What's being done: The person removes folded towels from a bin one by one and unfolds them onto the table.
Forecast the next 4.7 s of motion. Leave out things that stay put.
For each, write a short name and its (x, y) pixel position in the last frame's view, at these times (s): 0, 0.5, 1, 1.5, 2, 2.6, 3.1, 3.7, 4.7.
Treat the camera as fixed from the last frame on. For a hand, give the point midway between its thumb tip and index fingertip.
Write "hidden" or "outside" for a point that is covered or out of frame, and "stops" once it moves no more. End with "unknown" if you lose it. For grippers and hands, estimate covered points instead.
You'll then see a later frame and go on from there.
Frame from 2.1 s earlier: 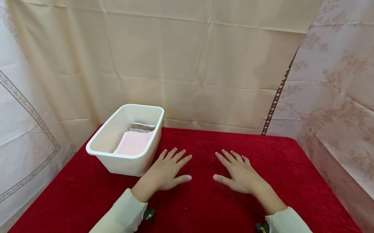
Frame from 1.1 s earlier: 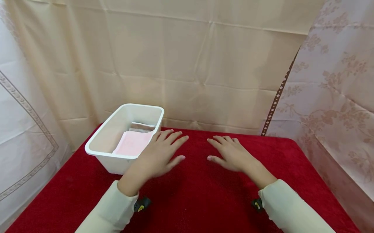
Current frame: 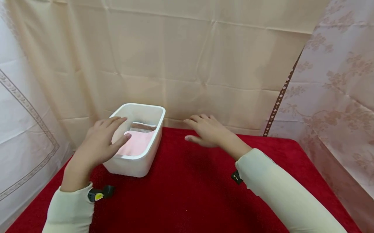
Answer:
pink towel: (137, 144) (137, 144) (137, 144) (137, 144) (137, 144) (137, 144) (137, 144) (127, 150) (127, 150)
left hand: (129, 128) (102, 128) (95, 135) (94, 138) stops
right hand: (185, 130) (169, 126) (148, 126) (128, 131) (120, 138) (124, 145) (123, 151) (126, 155) (129, 155)

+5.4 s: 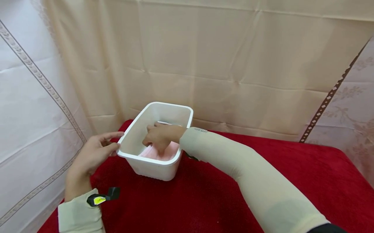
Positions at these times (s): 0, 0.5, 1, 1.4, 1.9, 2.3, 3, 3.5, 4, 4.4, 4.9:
pink towel: (161, 153) (161, 151) (162, 151) (161, 150) (161, 150) (160, 152) (159, 154) (159, 153) (160, 152) (159, 150) (164, 145)
right hand: (157, 151) (158, 145) (158, 143) (160, 142) (164, 142) (154, 147) (151, 156) (153, 155) (155, 146) (159, 140) (167, 129)

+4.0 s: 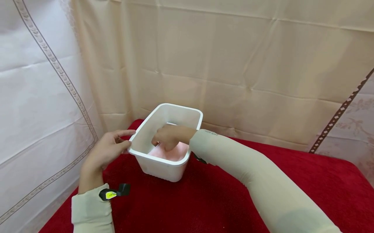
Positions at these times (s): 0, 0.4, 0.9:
pink towel: (170, 153) (169, 150) (174, 144)
right hand: (164, 146) (169, 141) (178, 130)

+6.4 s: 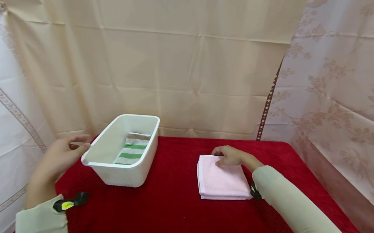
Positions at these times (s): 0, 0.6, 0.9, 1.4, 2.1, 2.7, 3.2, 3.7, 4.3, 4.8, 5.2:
pink towel: (224, 178) (222, 179) (222, 179) (222, 179) (222, 179) (222, 179) (223, 177) (223, 177) (224, 176) (223, 174) (216, 169)
left hand: (92, 142) (140, 135) (164, 141) (189, 163) (197, 175) (203, 178) (204, 177) (205, 176) (207, 174) (204, 169) (198, 164)
right hand: (215, 161) (218, 157) (218, 161) (218, 168) (215, 178) (217, 178) (230, 168) (238, 165) (240, 171) (238, 168) (232, 163)

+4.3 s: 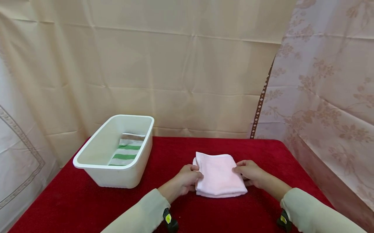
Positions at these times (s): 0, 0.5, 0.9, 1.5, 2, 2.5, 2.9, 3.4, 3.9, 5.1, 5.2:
pink towel: (219, 175) (218, 172) (211, 168) (192, 168) (181, 172) (181, 176) (182, 176) (181, 176) (180, 177) (181, 183) (181, 183)
left hand: (202, 173) (200, 168) (193, 163) (174, 162) (163, 166) (162, 172) (161, 176) (158, 176) (158, 180) (159, 183) (160, 183)
right hand: (234, 169) (232, 167) (226, 162) (210, 162) (200, 167) (201, 171) (204, 171) (201, 166) (186, 168) (160, 173) (159, 174)

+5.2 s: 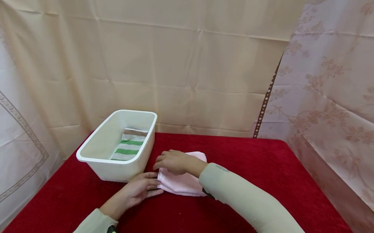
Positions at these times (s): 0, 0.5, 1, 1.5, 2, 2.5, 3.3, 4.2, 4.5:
pink towel: (182, 179) (183, 179) (183, 179) (184, 178) (183, 177) (185, 173) (198, 173) (208, 176) (208, 176)
right hand: (161, 170) (161, 171) (166, 169) (168, 168) (181, 165) (200, 165) (230, 169) (252, 175) (252, 176)

